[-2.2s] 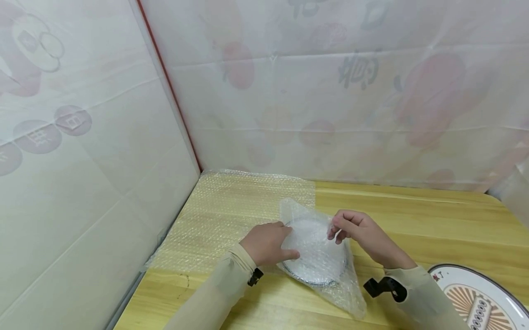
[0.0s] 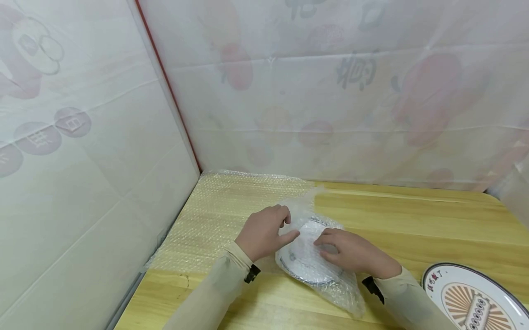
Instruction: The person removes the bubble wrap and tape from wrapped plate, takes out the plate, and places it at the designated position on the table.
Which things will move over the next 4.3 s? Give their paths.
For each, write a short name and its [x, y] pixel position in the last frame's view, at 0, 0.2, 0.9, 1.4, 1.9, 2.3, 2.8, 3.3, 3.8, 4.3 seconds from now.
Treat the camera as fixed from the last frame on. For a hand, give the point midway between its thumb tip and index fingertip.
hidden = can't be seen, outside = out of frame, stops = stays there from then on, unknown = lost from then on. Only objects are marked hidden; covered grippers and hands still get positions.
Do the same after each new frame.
left hand: [301, 231] [297, 227] [312, 249] [317, 259] [305, 243] [291, 241] [285, 249] [284, 252] [294, 243] unknown

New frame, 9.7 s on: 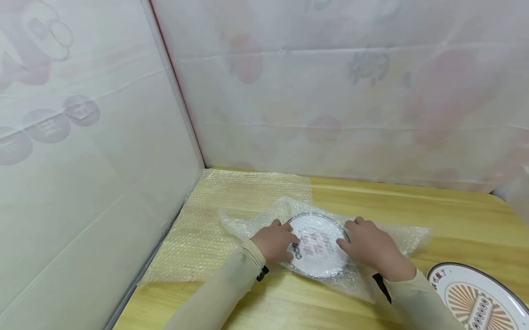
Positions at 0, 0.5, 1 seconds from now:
right hand: [349, 242] [328, 280] unknown

